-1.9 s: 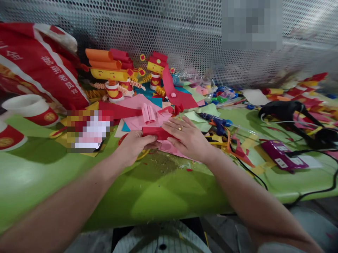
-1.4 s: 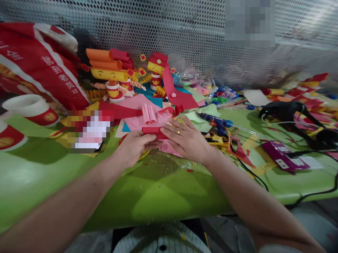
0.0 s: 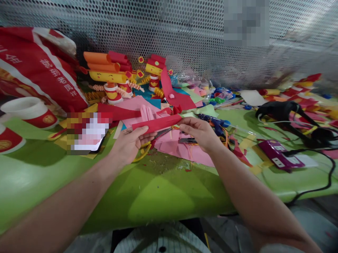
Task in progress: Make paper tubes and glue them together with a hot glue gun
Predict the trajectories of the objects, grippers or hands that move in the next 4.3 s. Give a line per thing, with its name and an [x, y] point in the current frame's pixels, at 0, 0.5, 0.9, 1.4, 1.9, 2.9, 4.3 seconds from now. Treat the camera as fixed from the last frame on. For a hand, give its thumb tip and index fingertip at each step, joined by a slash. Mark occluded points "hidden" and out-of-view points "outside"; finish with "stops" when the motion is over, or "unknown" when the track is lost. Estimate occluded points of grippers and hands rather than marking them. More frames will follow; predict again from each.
left hand: [149, 127]/[149, 128] [153, 130]/[153, 132] [154, 131]/[153, 130] [149, 127]/[152, 129] [154, 129]/[153, 129] [152, 129]/[148, 129] [155, 132]/[151, 130]

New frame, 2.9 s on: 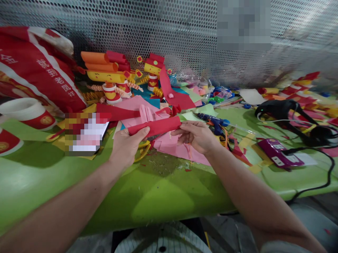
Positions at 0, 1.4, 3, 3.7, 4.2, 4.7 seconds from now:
red paper tube: [155, 127] [156, 128] [161, 140] [157, 129] stops
left hand: [151, 129]/[147, 129] [155, 132]/[150, 130] [163, 146]/[162, 145] [154, 133]/[151, 131] [159, 137]/[155, 133] [151, 128]/[151, 130]
right hand: [178, 128]/[178, 129] [176, 126]/[179, 131] [162, 146]/[164, 145] [180, 121]/[180, 124] [168, 135]/[170, 128] [175, 124]/[175, 128]

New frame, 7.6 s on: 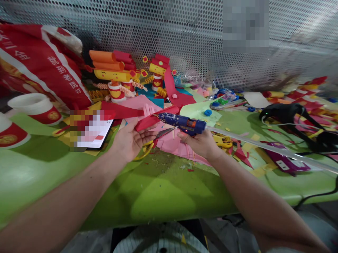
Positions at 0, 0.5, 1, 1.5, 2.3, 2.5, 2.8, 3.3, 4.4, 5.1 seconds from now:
red paper tube: [154, 118] [154, 118] [153, 117] [152, 112] [154, 114] [156, 115] [160, 120] [160, 125] [165, 128] [164, 127]
blue hot glue gun: [187, 124] [188, 124] [201, 114] [224, 109] [232, 115] [234, 117] [223, 120] [222, 125] stops
left hand: [139, 119]/[152, 122] [138, 119]/[152, 121] [137, 118]/[147, 119] [144, 122]/[145, 121] [146, 124]/[145, 125] [147, 124]/[146, 127] [154, 129]/[153, 131] [157, 133]/[157, 136] [161, 133]/[162, 131] [163, 133]/[164, 131]
right hand: [177, 133]/[177, 131] [177, 132]/[177, 130] [187, 122]/[191, 128] [214, 109]/[217, 115] unknown

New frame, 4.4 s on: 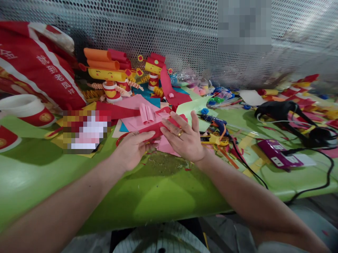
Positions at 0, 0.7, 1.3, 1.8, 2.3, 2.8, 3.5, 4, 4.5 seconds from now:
left hand: [156, 133]/[158, 131] [158, 133]/[159, 131] [157, 132]/[157, 130] [157, 133]/[154, 130] [161, 138]/[157, 135] [162, 137]/[158, 132] [163, 142]/[158, 137] [160, 139]/[156, 136] [163, 140]/[160, 140]
right hand: [166, 135]/[157, 134] [167, 135]/[159, 125] [188, 117]/[189, 107] [178, 123]/[176, 117] [169, 135]/[165, 125] [169, 134]/[167, 122] [167, 138]/[166, 125] [168, 134]/[168, 126] [162, 132]/[195, 101]

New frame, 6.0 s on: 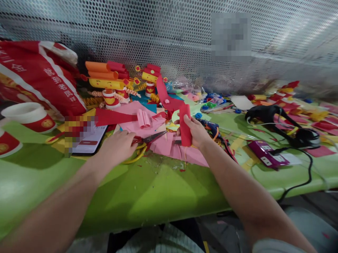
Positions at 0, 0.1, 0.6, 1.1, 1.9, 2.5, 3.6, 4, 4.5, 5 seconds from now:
red paper tube: [185, 125] [186, 126] [185, 130] [184, 131] [181, 134] [181, 136] [181, 137] stops
scissors with red and yellow handles: [144, 142] [144, 142] [144, 137] [146, 136] [150, 134] stops
right hand: [181, 116]/[181, 119] [183, 114]/[180, 119] [180, 121]/[181, 120] [176, 123]/[177, 126] [172, 130]/[172, 131] [173, 131]/[172, 131] [172, 132]/[170, 129] [173, 132]/[171, 130] stops

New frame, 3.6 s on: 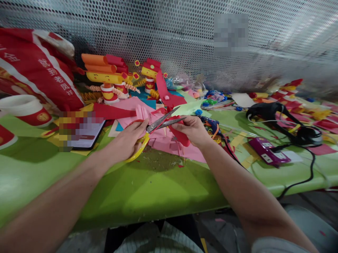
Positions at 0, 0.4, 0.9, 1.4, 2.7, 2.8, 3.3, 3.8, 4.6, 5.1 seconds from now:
red paper tube: [180, 131] [180, 131] [182, 132] [182, 132] [183, 131] [184, 128] [182, 131] [163, 137] [153, 130] [123, 104]
scissors with red and yellow handles: [149, 129] [149, 129] [149, 130] [150, 130] [148, 127] [144, 123] [146, 138] [143, 141] stops
left hand: [136, 141]/[151, 121] [137, 140]/[152, 122] [138, 138]/[150, 123] [139, 139]/[151, 124] [139, 137]/[147, 123] [137, 133]/[143, 120] [145, 136]/[145, 132] [158, 142]/[157, 138] [152, 135]/[151, 135] [111, 104]/[110, 110]
right hand: [171, 126]/[169, 124] [171, 127]/[170, 125] [173, 127]/[172, 126] [173, 127]/[172, 126] [173, 123]/[173, 123] [176, 119]/[174, 119] [171, 122]/[171, 122] [155, 147]/[149, 138] [164, 133]/[157, 127] [168, 124]/[164, 120]

